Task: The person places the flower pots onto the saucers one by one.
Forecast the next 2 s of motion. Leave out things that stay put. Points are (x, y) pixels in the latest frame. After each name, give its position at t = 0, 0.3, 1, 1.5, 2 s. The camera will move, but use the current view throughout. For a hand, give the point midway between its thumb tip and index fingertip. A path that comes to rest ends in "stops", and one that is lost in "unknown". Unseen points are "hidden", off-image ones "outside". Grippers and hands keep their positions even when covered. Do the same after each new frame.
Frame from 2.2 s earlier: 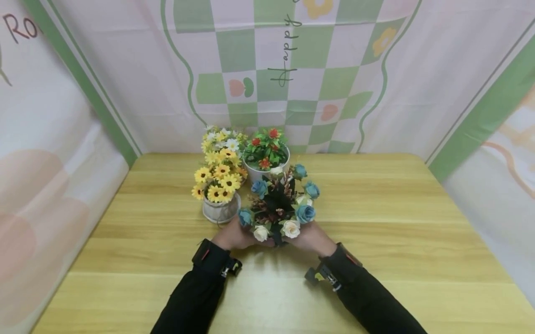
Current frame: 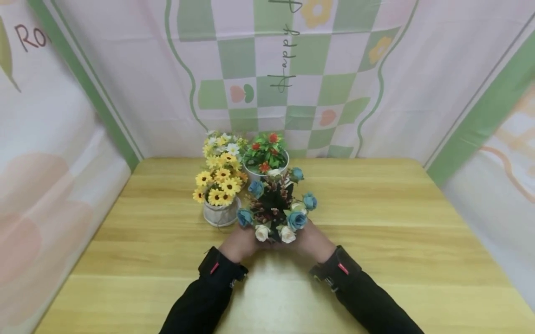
pot of blue and white roses: (275, 211) (272, 204) (271, 193) (272, 184) (273, 184)
left hand: (284, 228) (278, 225) (275, 219) (274, 211) (275, 216)
right hand: (280, 224) (279, 219) (276, 210) (275, 205) (275, 202)

